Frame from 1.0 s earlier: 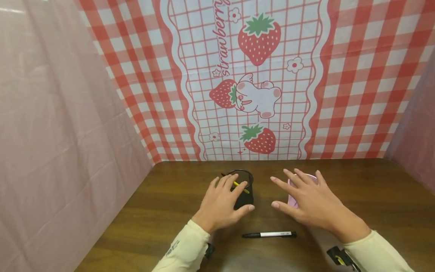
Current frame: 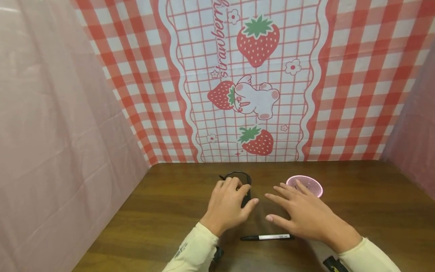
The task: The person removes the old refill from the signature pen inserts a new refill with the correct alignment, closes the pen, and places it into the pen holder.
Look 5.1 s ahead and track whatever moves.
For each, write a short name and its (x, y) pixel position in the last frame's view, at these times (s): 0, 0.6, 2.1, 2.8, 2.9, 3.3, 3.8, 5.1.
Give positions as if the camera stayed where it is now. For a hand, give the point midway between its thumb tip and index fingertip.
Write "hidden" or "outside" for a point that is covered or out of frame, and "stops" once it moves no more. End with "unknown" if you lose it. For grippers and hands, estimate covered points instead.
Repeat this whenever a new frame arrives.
left hand: (257, 194) (259, 199) (254, 225) (258, 234) (258, 234) (256, 237) (253, 237) (249, 235)
right hand: (270, 205) (270, 212) (270, 221) (272, 223) (273, 222) (271, 222) (270, 224) (271, 227)

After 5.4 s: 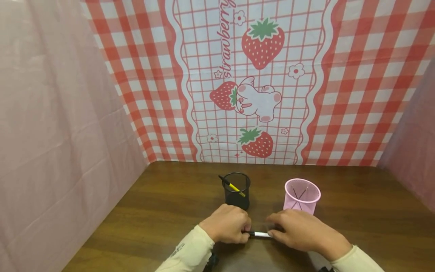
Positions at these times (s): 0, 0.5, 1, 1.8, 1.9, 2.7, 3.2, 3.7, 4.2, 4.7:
black and white signature pen: (262, 234) (262, 229) (263, 222) (262, 216) (262, 213) (266, 204) (267, 209) stops
left hand: (248, 233) (250, 228) (250, 223) (250, 215) (249, 213) (258, 205) (260, 207) stops
right hand: (270, 228) (270, 225) (274, 224) (275, 219) (276, 217) (281, 209) (275, 213) stops

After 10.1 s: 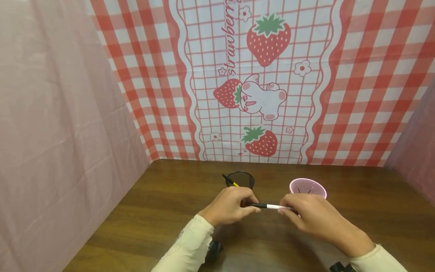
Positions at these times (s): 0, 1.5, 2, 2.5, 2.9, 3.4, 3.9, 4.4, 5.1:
left hand: (262, 207) (259, 206) (257, 206) (264, 203) (266, 204) (265, 204) (265, 204) (267, 205) (272, 208)

